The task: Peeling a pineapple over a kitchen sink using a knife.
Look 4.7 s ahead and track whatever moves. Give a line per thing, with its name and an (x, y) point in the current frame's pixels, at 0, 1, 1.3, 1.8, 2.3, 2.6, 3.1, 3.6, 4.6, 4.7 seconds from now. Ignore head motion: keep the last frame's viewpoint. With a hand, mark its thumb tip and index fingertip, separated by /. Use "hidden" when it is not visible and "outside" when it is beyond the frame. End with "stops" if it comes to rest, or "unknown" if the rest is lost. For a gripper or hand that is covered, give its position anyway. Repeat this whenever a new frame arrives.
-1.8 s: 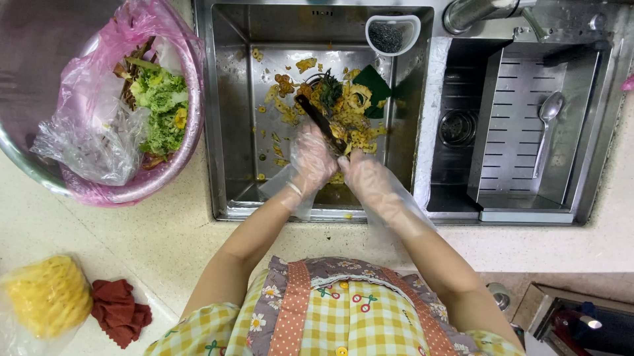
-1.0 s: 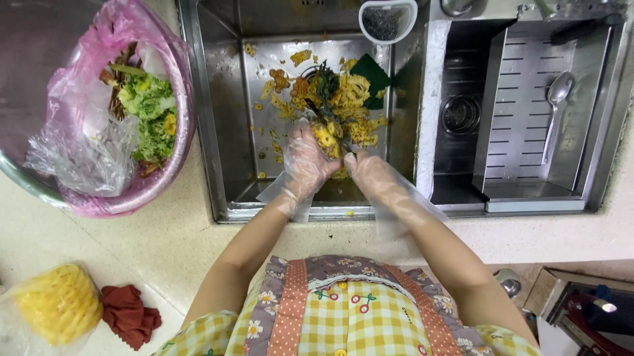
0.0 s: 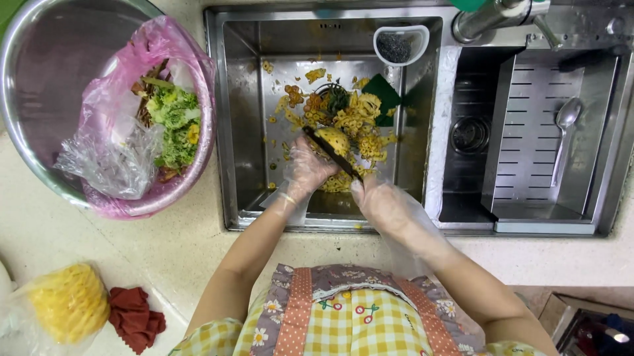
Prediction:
dark-bladed knife: (334, 154) (343, 131) (342, 139) (322, 141) (327, 132) (340, 144) (343, 138) (332, 157) (343, 134) (339, 133)
left hand: (345, 168)/(300, 130) (330, 154)/(297, 147) (338, 177)/(309, 123) (349, 166)/(313, 123) (345, 177)/(310, 130) (347, 177)/(310, 131) (343, 178)/(309, 130) (343, 170)/(299, 135) (331, 156)/(292, 141) (335, 160)/(296, 132)
right hand: (355, 189)/(371, 192) (354, 151)/(361, 163) (359, 168)/(373, 183) (347, 176)/(358, 181) (347, 159)/(359, 170) (359, 172)/(369, 175) (355, 155)/(364, 172) (355, 186)/(367, 195) (360, 158)/(364, 165) (360, 152)/(363, 166)

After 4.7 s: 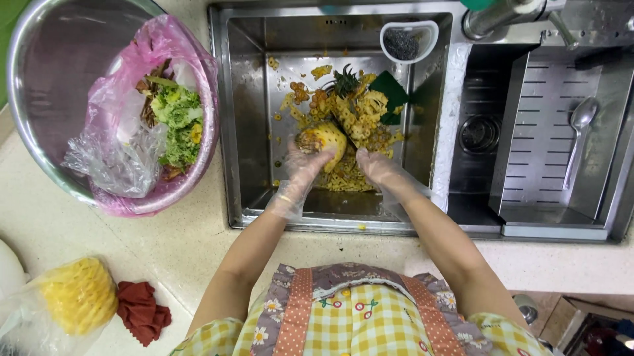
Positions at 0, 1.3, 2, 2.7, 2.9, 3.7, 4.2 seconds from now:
pineapple: (323, 142) (345, 143) (348, 144) (331, 138) stops
left hand: (340, 161)/(300, 132) (358, 168)/(323, 123) (356, 171)/(325, 123) (346, 154)/(318, 127) (349, 164)/(301, 127) (346, 164)/(304, 130) (344, 162)/(305, 127)
right hand: (365, 152)/(369, 166) (354, 157)/(366, 165) (368, 148)/(374, 174) (368, 154)/(369, 149) (358, 165)/(369, 179) (358, 163)/(370, 169) (373, 150)/(365, 142)

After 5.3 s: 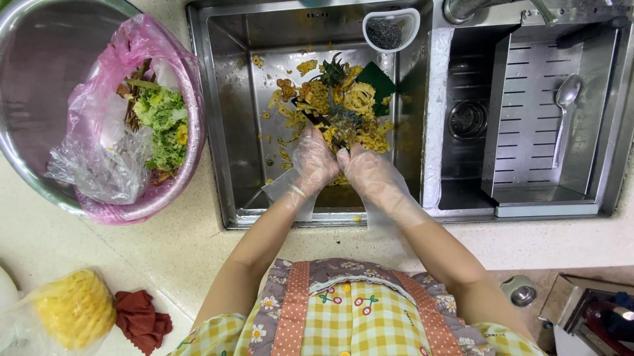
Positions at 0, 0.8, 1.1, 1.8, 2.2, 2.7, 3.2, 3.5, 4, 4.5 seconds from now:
pineapple: (335, 136) (340, 138) (343, 138) (319, 133) (324, 135) (325, 136) (324, 137) (317, 147) (322, 140) (328, 140)
dark-bladed knife: (317, 122) (343, 127) (340, 126) (334, 122) (328, 148) (331, 129) (339, 126) (334, 136) (328, 152) (323, 142)
left hand: (347, 153)/(311, 118) (351, 162)/(317, 120) (352, 163)/(320, 117) (332, 156)/(305, 125) (306, 120)/(320, 120) (341, 160)/(296, 125) (336, 162)/(293, 125) (333, 145)/(290, 117) (337, 149)/(325, 139) (342, 156)/(313, 118)
right hand: (348, 162)/(361, 160) (353, 137)/(366, 152) (362, 156)/(373, 174) (346, 147)/(355, 147) (351, 180)/(365, 180) (348, 154)/(358, 163) (351, 146)/(361, 155) (365, 158)/(368, 149) (353, 183)/(368, 187) (342, 174)/(359, 175)

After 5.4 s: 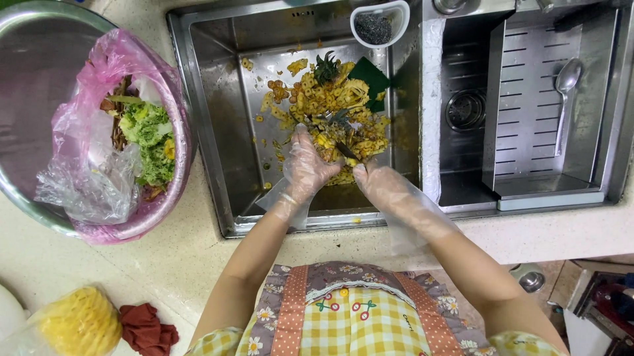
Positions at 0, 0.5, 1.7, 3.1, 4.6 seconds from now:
pineapple: (329, 141) (328, 142) (313, 139) (326, 141) (324, 145)
dark-bladed knife: (341, 146) (341, 135) (322, 155) (328, 148) (333, 134)
left hand: (343, 164)/(297, 124) (346, 162)/(301, 123) (333, 162)/(292, 133) (339, 169)/(293, 126) (333, 174)/(296, 128)
right hand: (356, 170)/(371, 179) (356, 156)/(367, 181) (347, 186)/(362, 186) (357, 175)/(368, 175) (365, 154)/(352, 148)

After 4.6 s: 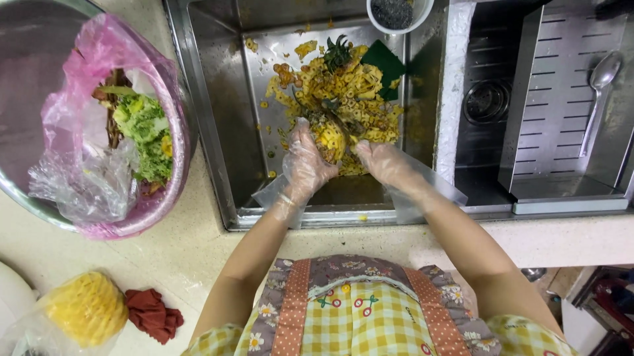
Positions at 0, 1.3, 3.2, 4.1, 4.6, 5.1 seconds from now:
pineapple: (330, 138) (326, 134) (328, 125) (328, 130) (331, 136) (333, 128)
dark-bladed knife: (340, 125) (309, 127) (339, 105) (335, 143) (334, 125) (349, 113)
left hand: (338, 169)/(301, 120) (333, 142)/(318, 126) (341, 156)/(302, 109) (343, 162)/(319, 122) (341, 167)/(313, 120) (339, 166)/(309, 115)
right hand: (372, 148)/(359, 140) (333, 158)/(352, 161) (362, 137)/(358, 129) (359, 171)/(375, 176) (358, 153)/(372, 162) (366, 142)/(365, 145)

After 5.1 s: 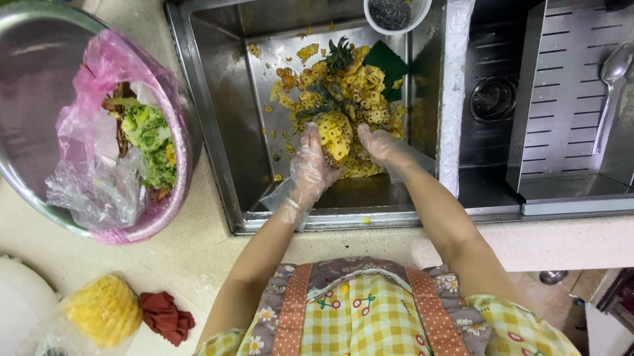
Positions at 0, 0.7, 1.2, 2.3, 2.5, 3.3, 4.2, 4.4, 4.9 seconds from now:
pineapple: (335, 135) (327, 134) (332, 135) (330, 137) (328, 140) (328, 137) stops
dark-bladed knife: (352, 119) (315, 124) (325, 116) (327, 141) (320, 126) (346, 111) (329, 130) (333, 121) (341, 108)
left hand: (342, 173)/(309, 123) (343, 161)/(305, 125) (347, 163)/(306, 123) (340, 170)/(304, 127) (338, 172)/(302, 127) (342, 169)/(306, 127) (343, 151)/(305, 127) (341, 149)/(305, 128) (343, 156)/(303, 130)
right hand: (371, 147)/(369, 150) (343, 154)/(361, 162) (353, 143)/(368, 159) (357, 171)/(371, 171) (348, 157)/(366, 162) (361, 129)/(368, 151) (353, 159)/(368, 169) (358, 160)/(371, 167) (364, 146)/(370, 145)

